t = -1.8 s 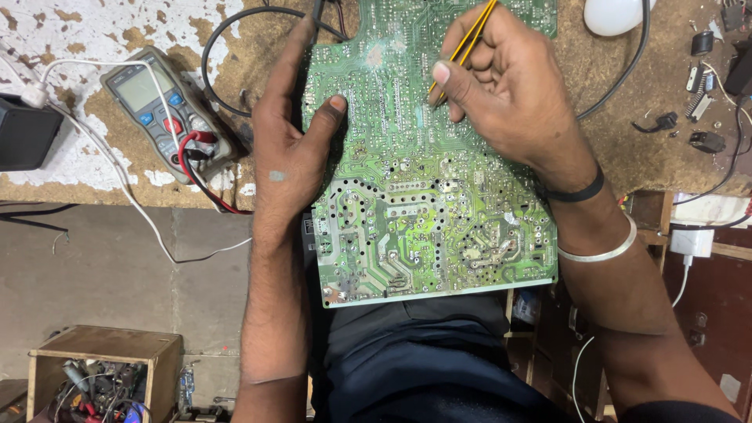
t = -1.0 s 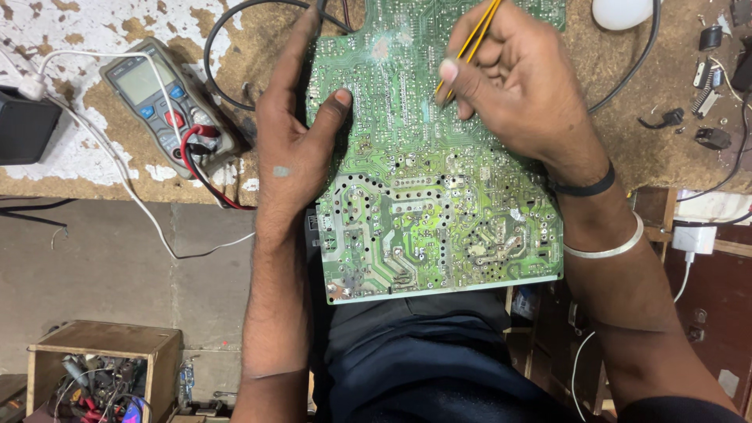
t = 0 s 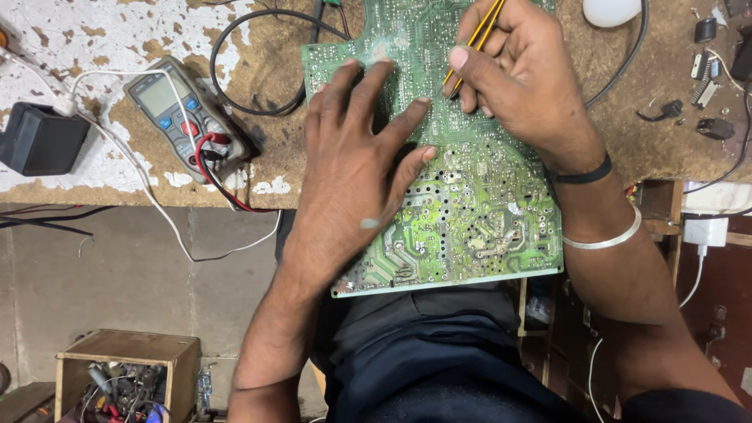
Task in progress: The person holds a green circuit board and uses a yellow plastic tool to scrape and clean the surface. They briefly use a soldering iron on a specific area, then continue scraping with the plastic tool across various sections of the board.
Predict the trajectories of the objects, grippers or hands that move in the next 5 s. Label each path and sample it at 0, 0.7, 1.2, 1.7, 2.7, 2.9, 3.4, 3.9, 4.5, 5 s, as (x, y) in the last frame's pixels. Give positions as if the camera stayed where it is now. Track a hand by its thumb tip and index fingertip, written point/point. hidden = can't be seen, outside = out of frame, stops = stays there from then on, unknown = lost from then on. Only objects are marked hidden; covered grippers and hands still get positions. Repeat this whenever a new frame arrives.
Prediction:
yellow tweezers: (476, 42) (475, 46) (465, 52) (477, 52) (480, 117) (479, 115) (452, 85) (422, 113) (509, 67) (500, 69)
left hand: (434, 157)/(426, 106) (443, 179)/(432, 115) (436, 181)/(426, 130) (436, 173)/(418, 113) (408, 150)/(396, 139) (409, 151)/(397, 140) (391, 138)/(380, 132) (386, 147)/(375, 152) (419, 103)/(382, 21) (417, 110)/(378, 23)
right hand: (452, 54)/(462, 48) (453, 56)/(459, 52) (436, 87)/(437, 72) (445, 84)/(446, 63) (438, 154)/(429, 122) (437, 152)/(430, 121) (486, 53)/(482, 38) (432, 132)/(411, 102) (466, 88)/(453, 87) (465, 90)/(446, 89)

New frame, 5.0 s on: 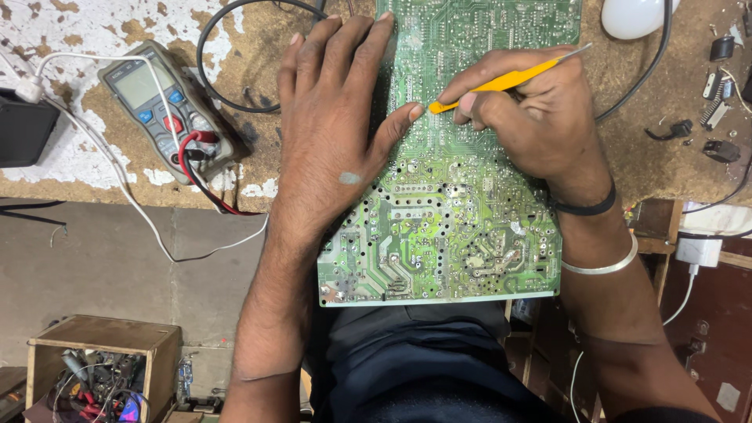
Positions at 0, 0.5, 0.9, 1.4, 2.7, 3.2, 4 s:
yellow tweezers: (511, 79) (506, 86) (509, 82) (507, 87) (521, 59) (497, 47) (482, 35)
left hand: (420, 114)/(384, 19) (421, 112)/(382, 17) (419, 115)/(382, 19) (418, 116)/(379, 22) (420, 94)/(380, 15) (417, 109)/(379, 19) (424, 108)/(383, 16)
right hand: (473, 98)/(453, 95) (465, 106)/(450, 105) (470, 100)/(451, 105) (467, 109)/(448, 110) (471, 75)/(463, 76) (448, 70)/(445, 74) (447, 68)/(446, 71)

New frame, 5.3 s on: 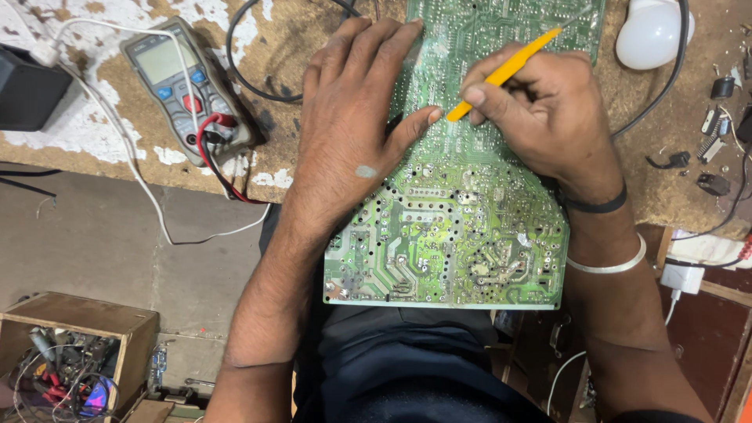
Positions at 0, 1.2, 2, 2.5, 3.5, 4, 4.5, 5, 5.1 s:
yellow tweezers: (518, 61) (514, 80) (504, 88) (504, 88) (510, 82) (514, 64) (513, 68) (513, 68) (517, 62)
right hand: (465, 91)/(463, 93) (464, 101)/(468, 92) (461, 113)/(461, 111) (457, 120)/(461, 115) (460, 109)/(467, 106) (463, 91)/(470, 92) (461, 96)/(468, 95) (470, 91)/(481, 76) (471, 88)/(484, 70)

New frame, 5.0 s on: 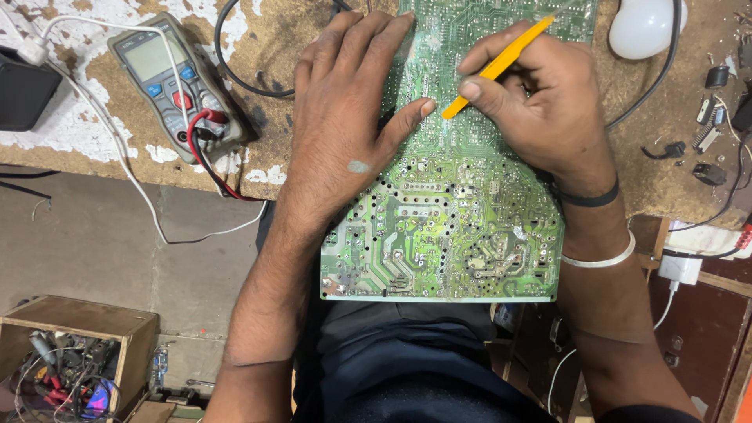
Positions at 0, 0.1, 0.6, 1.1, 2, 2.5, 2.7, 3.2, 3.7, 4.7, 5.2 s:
yellow tweezers: (506, 59) (510, 53) (495, 54) (492, 56) (499, 53) (503, 52) (501, 52) (498, 53) (500, 69) (487, 29) (478, 61)
left hand: (432, 111)/(402, 17) (433, 111)/(403, 18) (431, 112)/(402, 18) (432, 111)/(404, 17) (432, 112)/(401, 20) (433, 111)/(402, 19) (433, 111)/(402, 19) (430, 111)/(402, 18) (430, 113)/(401, 18) (431, 112)/(400, 16) (436, 143)/(421, 107)
right hand: (463, 83)/(474, 68) (464, 80)/(477, 62) (451, 83)/(461, 67) (449, 86)/(459, 61) (461, 79)/(467, 66) (462, 75)/(468, 62) (468, 81)/(475, 67) (462, 77)/(468, 64) (455, 91)/(461, 78) (476, 78)/outside (463, 81)/(475, 34)

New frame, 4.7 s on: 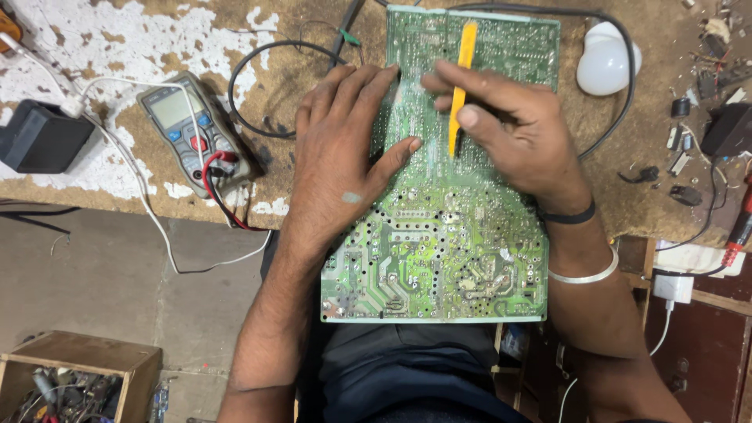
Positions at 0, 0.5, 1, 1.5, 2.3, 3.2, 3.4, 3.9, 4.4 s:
yellow tweezers: (463, 78) (459, 103) (481, 108) (501, 93) (513, 107) stops
left hand: (420, 148)/(388, 68) (425, 175)/(410, 144) (411, 158)/(397, 143) (414, 131)/(403, 86) (486, 34)/(437, 23) (486, 35)/(437, 25) (486, 36)/(438, 26) (484, 36)/(437, 21) (486, 37)/(436, 27)
right hand: (457, 118)/(447, 54) (446, 121)/(455, 81) (436, 135)/(428, 121) (460, 115)/(448, 103) (472, 117)/(459, 114) (476, 115)/(462, 113) (474, 117)/(462, 115) (478, 117)/(460, 112) (475, 112)/(462, 107)

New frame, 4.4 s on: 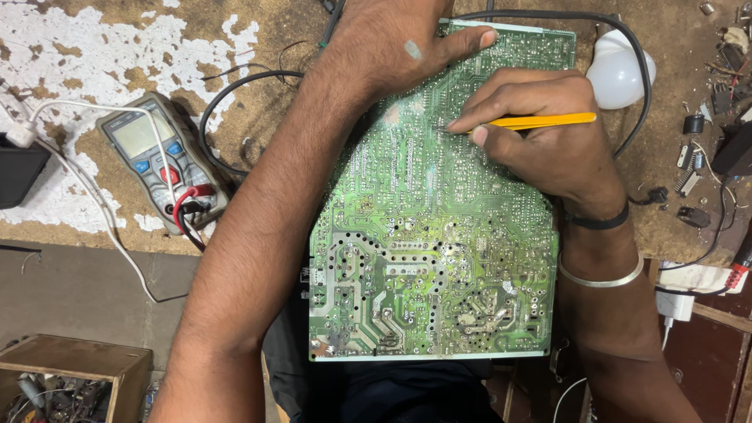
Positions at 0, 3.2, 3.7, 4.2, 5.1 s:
yellow tweezers: (517, 122) (518, 130) (519, 124) (513, 134) (499, 127)
right hand: (476, 130)/(462, 125) (468, 136)/(457, 133) (468, 136)/(457, 134) (465, 147)/(449, 141) (458, 138)/(443, 132)

